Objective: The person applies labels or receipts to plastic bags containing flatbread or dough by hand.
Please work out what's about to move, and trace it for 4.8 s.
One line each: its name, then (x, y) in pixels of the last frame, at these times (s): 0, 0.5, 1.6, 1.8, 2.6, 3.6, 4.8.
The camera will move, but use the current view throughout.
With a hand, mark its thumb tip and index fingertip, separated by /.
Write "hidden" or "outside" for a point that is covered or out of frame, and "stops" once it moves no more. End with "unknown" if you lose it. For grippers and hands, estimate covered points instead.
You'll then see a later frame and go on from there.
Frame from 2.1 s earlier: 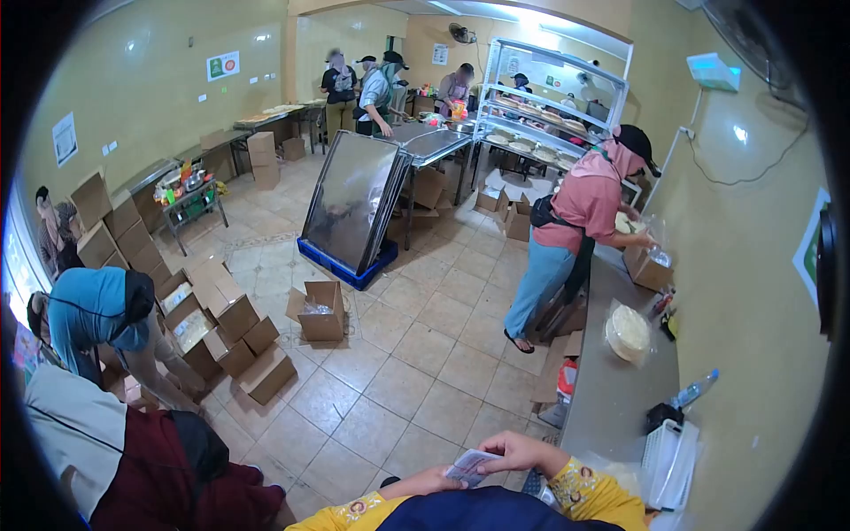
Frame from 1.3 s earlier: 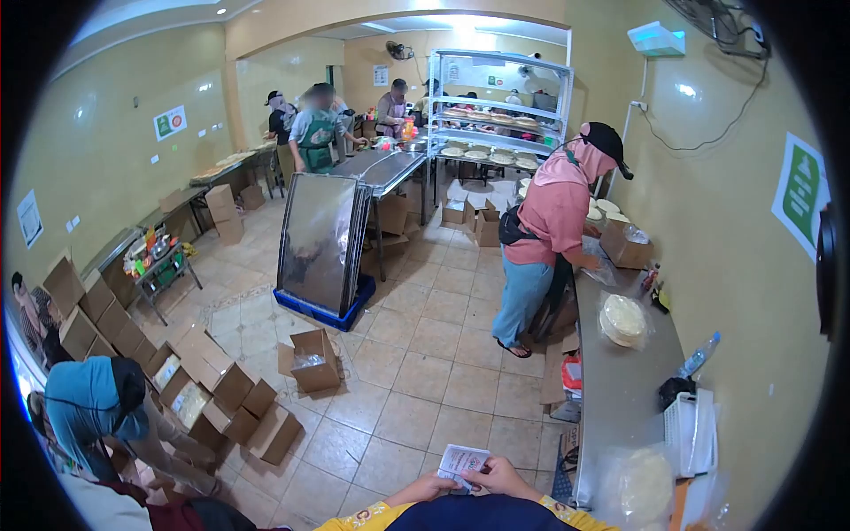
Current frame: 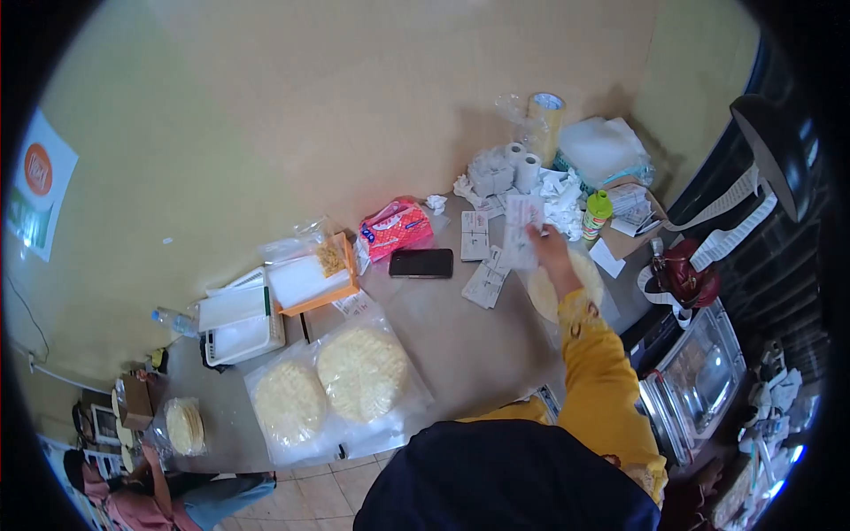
stack of printed labels: (523, 228) (536, 210) stops
stack of white cheese labels: (474, 235) (473, 232) (332, 456) (329, 508) (344, 492) (336, 484) (330, 509)
left hand: (355, 491)/(354, 487) (358, 488)/(355, 486) (319, 509)/(313, 486) (341, 516)/(334, 500) (360, 509)/(351, 482) (341, 496)/(336, 468) (320, 529)/(340, 505)
right hand: (531, 227)/(543, 226) (468, 233)/(488, 225) (334, 455)/(324, 449) (334, 511)/(324, 508) (406, 299)/(404, 294) (348, 459)/(339, 455) (340, 529)/(340, 522)

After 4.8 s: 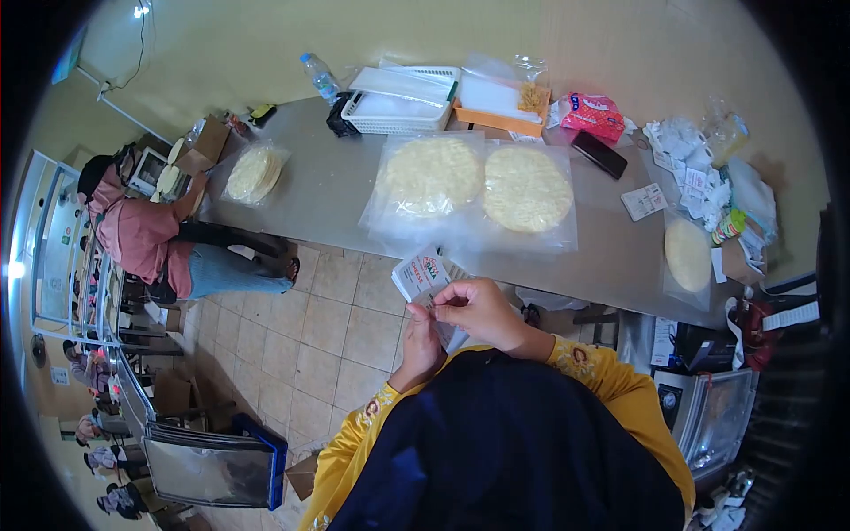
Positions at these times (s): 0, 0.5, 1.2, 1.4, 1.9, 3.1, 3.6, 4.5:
stack of white cheese labels: (428, 289) (438, 307) (544, 293) (579, 286) (629, 262) (623, 247) (621, 263) (469, 316)
single printed label: hidden hidden (559, 288) (591, 287) (668, 325) (689, 253) stops
white strip of small stickers: hidden hidden hidden hidden (653, 286) (644, 271) (646, 284) (507, 331)
left hand: (407, 303)/(445, 289) (442, 315)/(452, 308) (552, 307)/(554, 294) (585, 299)/(585, 291) (635, 273)/(631, 267) (632, 263)/(624, 250) (632, 271)/(628, 260) (466, 320)/(487, 307)
right hand: (435, 313)/(438, 306) (451, 306)/(461, 300) (571, 289)/(574, 286) (605, 288)/(608, 287) (672, 328)/(671, 330) (686, 283)/(683, 290) (641, 268)/(642, 263) (516, 320)/(516, 315)

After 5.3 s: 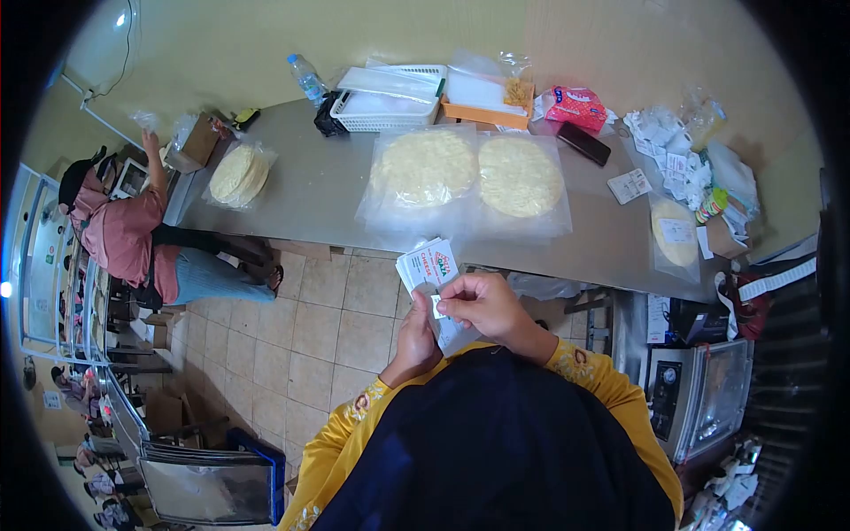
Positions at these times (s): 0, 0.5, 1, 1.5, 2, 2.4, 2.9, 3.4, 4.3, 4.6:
stack of white cheese labels: (434, 285) (424, 279) (375, 321) (398, 292) (417, 298) (402, 305) (394, 304) (401, 295) (611, 214) (644, 208)
single printed label: hidden hidden hidden (411, 280) (502, 290) (526, 237) (515, 176) (530, 181) (681, 228) (687, 221)
flatbread in clear plastic bag: (519, 175) (519, 175) (519, 175) (519, 175) (519, 175) (519, 175) (519, 175) (528, 186) (675, 232) (679, 229)
white strip of small stickers: hidden hidden hidden hidden (451, 296) (446, 304) (432, 305) (511, 281) (639, 236) (669, 229)
left hand: (411, 292)/(447, 282) (424, 292)/(452, 287) (370, 326)/(390, 311) (410, 303)/(412, 289) (421, 305)/(429, 293) (406, 311)/(413, 301) (396, 310)/(404, 300) (406, 300)/(411, 290) (620, 220)/(610, 219) (649, 204)/(644, 208)
right hand: (441, 305)/(444, 302) (438, 290)/(448, 271) (384, 305)/(388, 294) (414, 272)/(414, 264) (514, 278)/(514, 281) (542, 231)/(543, 235) (535, 180)/(535, 179) (532, 207)/(524, 190) (695, 232)/(688, 235) (685, 232)/(683, 230)

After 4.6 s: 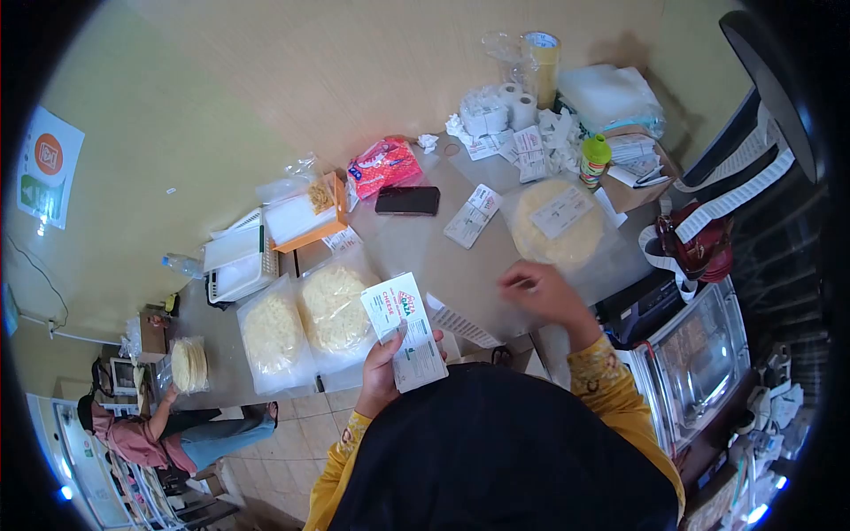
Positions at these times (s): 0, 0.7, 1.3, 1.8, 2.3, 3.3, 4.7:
stack of white cheese labels: (404, 331) (409, 352) (324, 409) (299, 430) (316, 420) (328, 391) (342, 405)
flatbread in clear plastic bag: (339, 308) (339, 308) (339, 308) (339, 308) (339, 308) (376, 302) (458, 295)
white strip of small stickers: (460, 324) (449, 349) (395, 387) (343, 429) (379, 409) (363, 387) hidden
left hand: (396, 334)/(418, 315) (396, 348)/(423, 337) (295, 415)/(332, 393) (283, 445)/(315, 426) (303, 428)/(328, 414) (325, 397)/(334, 383) (343, 412)/(357, 400)
right hand: (507, 293)/(506, 287) (447, 340)/(443, 334) (340, 430)/(342, 425) (304, 456)/(308, 450) (329, 426)/(337, 418) (433, 311)/(442, 318) (367, 404)/(369, 398)

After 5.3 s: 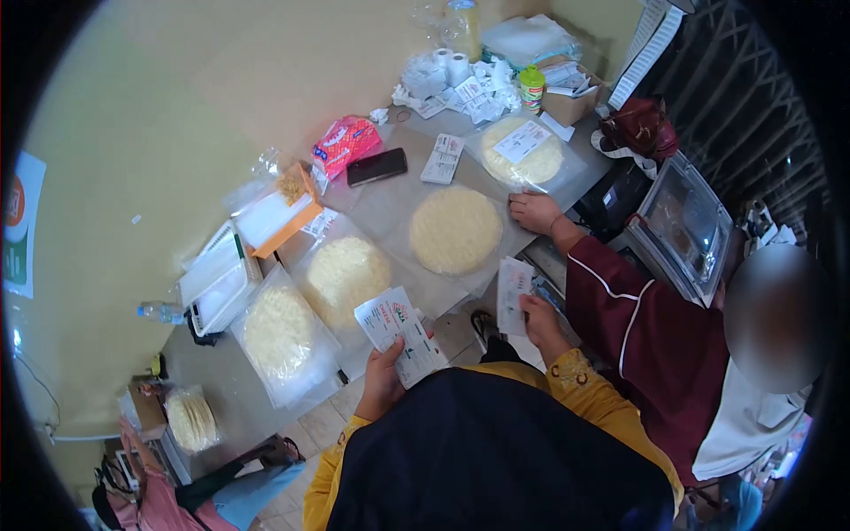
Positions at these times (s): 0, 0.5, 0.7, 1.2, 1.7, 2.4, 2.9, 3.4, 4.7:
stack of white cheese labels: (400, 336) (391, 312) (393, 311) (423, 306) (403, 326) (398, 317) (391, 311) (396, 300) (367, 341)
single printed label: (514, 296) (508, 272) (511, 269) (451, 300) (534, 274) (477, 238) (467, 236) (449, 239) (543, 157)
flatbread in clear plastic bag: (454, 230) (454, 230) (454, 230) (454, 230) (454, 230) (454, 230) (452, 229) (452, 231) (540, 165)
white strip of small stickers: hidden (424, 302) hidden hidden hidden hidden hidden hidden (417, 323)
left hand: (402, 338)/(411, 323) (395, 317)/(403, 304) (397, 315)/(405, 303) (429, 308)/(436, 295) (411, 338)/(410, 321) (407, 328)/(404, 317) (400, 319)/(397, 310) (407, 311)/(403, 300) (379, 359)/(376, 334)
right hand: (522, 295)/(516, 298) (519, 265)/(518, 270) (525, 268)/(523, 268) (461, 288)/(458, 283) (544, 274)/(545, 275) (490, 226)/(490, 229) (477, 226)/(477, 234) (461, 233)/(463, 241) (417, 305)/(411, 294)

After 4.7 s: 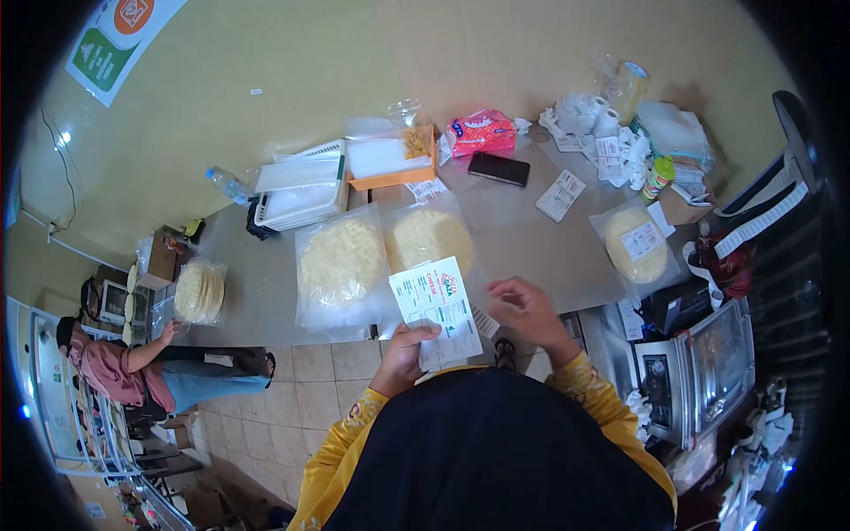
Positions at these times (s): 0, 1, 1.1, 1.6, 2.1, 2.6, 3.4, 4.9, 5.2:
stack of white cheese labels: (433, 313) (377, 381) (377, 383) (372, 352) (382, 342) (396, 340) (468, 296) (413, 347) (418, 342)
single printed label: hidden hidden hidden hidden hidden (410, 335) (485, 292) (546, 295) (527, 271)
flatbread in clear plastic bag: (433, 244) (433, 244) (433, 244) (433, 244) (433, 244) (433, 244) (523, 268) stops
white strip of small stickers: (485, 321) (418, 373) (420, 376) hidden hidden hidden (517, 318) hidden (456, 348)
left hand: (436, 334)/(442, 312) (366, 400)/(389, 372) (366, 401)/(390, 375) (390, 391)/(395, 360) (401, 375)/(404, 349) (405, 367)/(404, 346) (468, 326)/(471, 304) (423, 372)/(427, 349) (430, 368)/(432, 344)
right hand: (496, 306)/(496, 295) (416, 386)/(404, 384) (419, 388)/(410, 387) (387, 379)/(388, 375) (395, 364)/(401, 355) (477, 287)/(491, 280) (544, 281)/(546, 283) (552, 308)/(552, 308) (531, 283)/(531, 287)

